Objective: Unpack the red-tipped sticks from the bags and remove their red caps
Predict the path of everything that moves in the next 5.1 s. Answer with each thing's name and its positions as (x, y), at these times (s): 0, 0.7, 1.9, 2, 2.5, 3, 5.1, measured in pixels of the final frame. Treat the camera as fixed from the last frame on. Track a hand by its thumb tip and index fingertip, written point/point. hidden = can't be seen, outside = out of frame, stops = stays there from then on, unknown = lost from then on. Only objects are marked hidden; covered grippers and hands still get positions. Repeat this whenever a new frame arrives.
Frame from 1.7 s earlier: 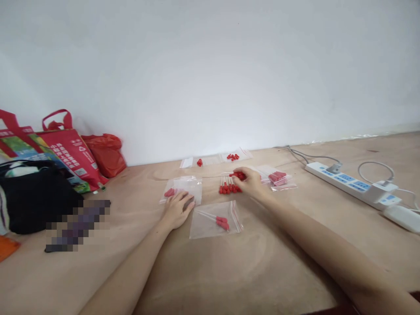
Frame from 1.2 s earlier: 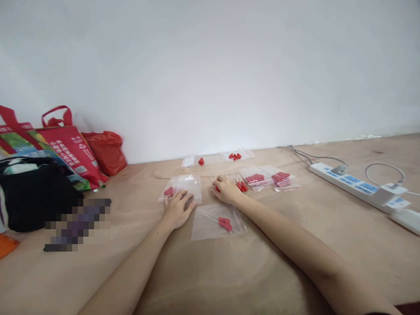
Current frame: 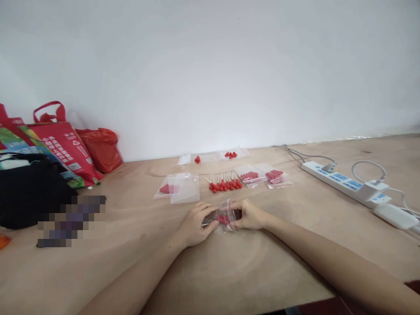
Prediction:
clear zip bag: (219, 219) (222, 215) (213, 218) (213, 218) (213, 218) (214, 217) (183, 189)
bunch of red-tipped sticks: (222, 219) (241, 202) (214, 185) (214, 185) (214, 185) (214, 185) hidden
left hand: (217, 221)/(222, 211) (215, 223)/(220, 207) (212, 176)/(210, 172) (212, 177)/(211, 172) (202, 190)/(202, 190) (203, 204)/(208, 195) (147, 178)/(144, 179)
right hand: (227, 232)/(223, 222) (245, 209)/(243, 201) (216, 188)/(214, 185) (217, 187)/(214, 183) (230, 188)/(229, 189) (225, 222)/(222, 209) (233, 205)/(231, 205)

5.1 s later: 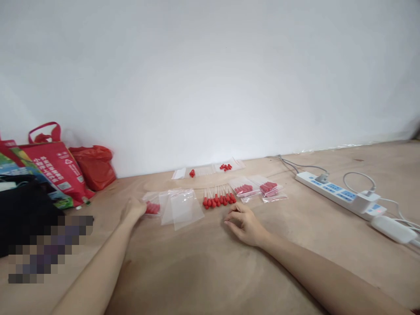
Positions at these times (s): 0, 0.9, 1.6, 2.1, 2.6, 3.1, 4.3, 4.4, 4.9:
clear zip bag: (155, 205) (230, 236) (210, 242) (209, 235) (210, 240) (211, 241) (204, 250) stops
bunch of red-tipped sticks: (153, 208) (241, 243) (218, 242) (219, 240) (217, 245) stops
bunch of red-tipped sticks: hidden (242, 229) (213, 228) (214, 229) hidden hidden hidden hidden hidden
left hand: (141, 196)/(137, 197) (187, 214)/(188, 206) (201, 224)/(206, 220) (220, 235)/(225, 219) (215, 228)/(226, 231) (220, 230)/(225, 236) (216, 228)/(220, 232) (218, 230)/(222, 232) (218, 231)/(220, 236)
right hand: (228, 224)/(226, 224) (233, 223)/(227, 217) (224, 217)/(227, 218) (225, 234)/(231, 237) (220, 240)/(230, 241) (220, 242)/(230, 241) (226, 232)/(227, 236) (228, 232)/(226, 236) (226, 235)/(226, 237)

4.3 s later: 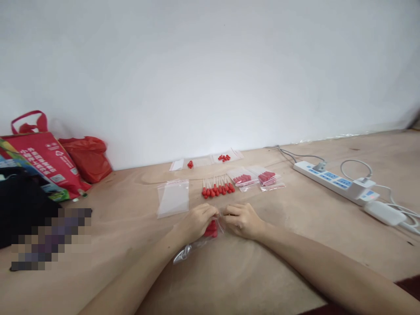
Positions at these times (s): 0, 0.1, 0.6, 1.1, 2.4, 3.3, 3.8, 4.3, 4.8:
clear zip bag: (202, 236) (202, 237) (204, 237) (204, 238) (214, 223) (213, 225) (215, 227) stops
bunch of red-tipped sticks: (211, 230) (211, 231) (212, 232) (213, 233) (219, 224) (222, 222) (230, 222) (252, 191) (225, 177)
left hand: (214, 216)/(218, 220) (215, 218)/(220, 220) (216, 219)/(218, 223) (216, 219)/(218, 226) (212, 227)/(213, 213) (212, 228)/(214, 217) (211, 231)/(213, 219) stops
right hand: (224, 220)/(224, 224) (226, 219)/(224, 224) (224, 222)/(223, 224) (223, 227)/(225, 228) (225, 236)/(222, 223) (223, 237)/(223, 223) (231, 233)/(229, 222) (252, 195)/(250, 190) (224, 177)/(222, 175)

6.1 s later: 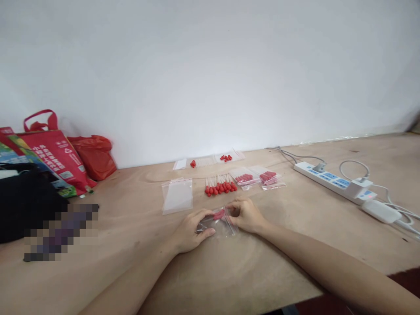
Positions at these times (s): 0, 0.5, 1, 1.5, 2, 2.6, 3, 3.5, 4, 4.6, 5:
clear zip bag: (219, 224) (218, 227) (218, 227) (219, 228) (221, 229) (215, 232) (179, 199) (172, 198) stops
bunch of red-tipped sticks: (219, 214) (219, 217) (218, 223) (223, 217) (234, 218) (255, 195) (244, 179) (214, 187) (190, 193) (192, 191) (200, 190)
bunch of red-tipped sticks: hidden hidden hidden hidden hidden hidden hidden hidden hidden (244, 178) (254, 167)
left hand: (214, 230)/(217, 217) (212, 237)/(215, 214) (211, 240)/(214, 214) (209, 237)/(211, 213) (210, 238)/(213, 216) (202, 220)/(202, 213) (172, 198)/(168, 188) (164, 202)/(167, 197) (182, 206)/(182, 197) (189, 194)/(189, 191) (193, 192)/(197, 189)
right hand: (224, 219)/(225, 214) (225, 222)/(225, 213) (223, 233)/(223, 217) (230, 222)/(229, 213) (238, 224)/(236, 215) (256, 195)/(253, 192) (250, 176)/(249, 173) (198, 191)/(196, 191) (211, 194)/(209, 191) (253, 182)/(249, 180) (263, 169)/(263, 171)

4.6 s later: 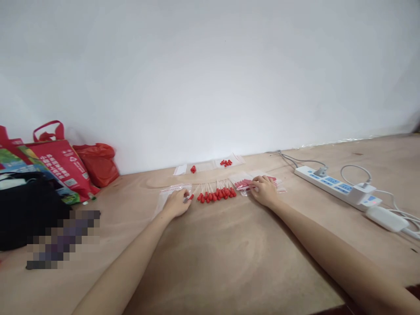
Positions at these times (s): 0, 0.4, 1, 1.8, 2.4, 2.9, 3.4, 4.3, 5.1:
clear zip bag: (244, 182) (246, 177) (206, 243) (211, 251) (208, 251) (206, 252) (206, 252) (205, 254) (220, 238)
bunch of red-tipped sticks: (243, 184) (253, 172) (213, 224) (217, 238) (214, 236) (214, 237) (214, 238) (216, 240) (221, 229)
bunch of red-tipped sticks: hidden (257, 181) (217, 238) (220, 248) (215, 248) (215, 249) (215, 249) (215, 250) (222, 239)
left hand: (189, 200)/(189, 197) (192, 198)/(197, 195) (185, 207)/(188, 204) (219, 226)/(226, 231) (212, 222)/(218, 227) (216, 225)/(223, 226) (216, 225)/(222, 228) (216, 228)/(217, 238) (211, 240)/(219, 223)
right hand: (252, 187)/(249, 186) (262, 174)/(262, 176) (223, 222)/(228, 225) (220, 238)/(231, 233) (226, 232)/(224, 227) (229, 228)/(225, 231) (227, 231)/(223, 230) (225, 236)/(229, 240) (229, 226)/(224, 227)

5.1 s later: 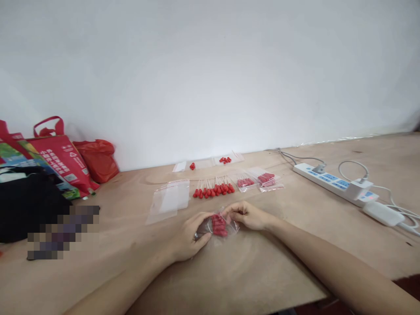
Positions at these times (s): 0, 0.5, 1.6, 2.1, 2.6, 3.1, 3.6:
bunch of red-tipped sticks: (218, 222) (220, 217) (249, 184) (243, 179) (233, 186) stops
bunch of red-tipped sticks: (220, 232) (217, 223) (217, 220) (217, 223) stops
left hand: (209, 234)/(217, 217) (209, 225)/(215, 213) (206, 230)/(213, 216) (206, 235)/(215, 220) (206, 236)/(215, 220) (209, 232)/(215, 220) (211, 230)/(217, 217)
right hand: (226, 220)/(222, 221) (223, 232)/(224, 220) (248, 188)/(250, 184) (241, 181)/(241, 179) (237, 183)/(235, 178) (235, 219)/(232, 221) (223, 231)/(222, 225)

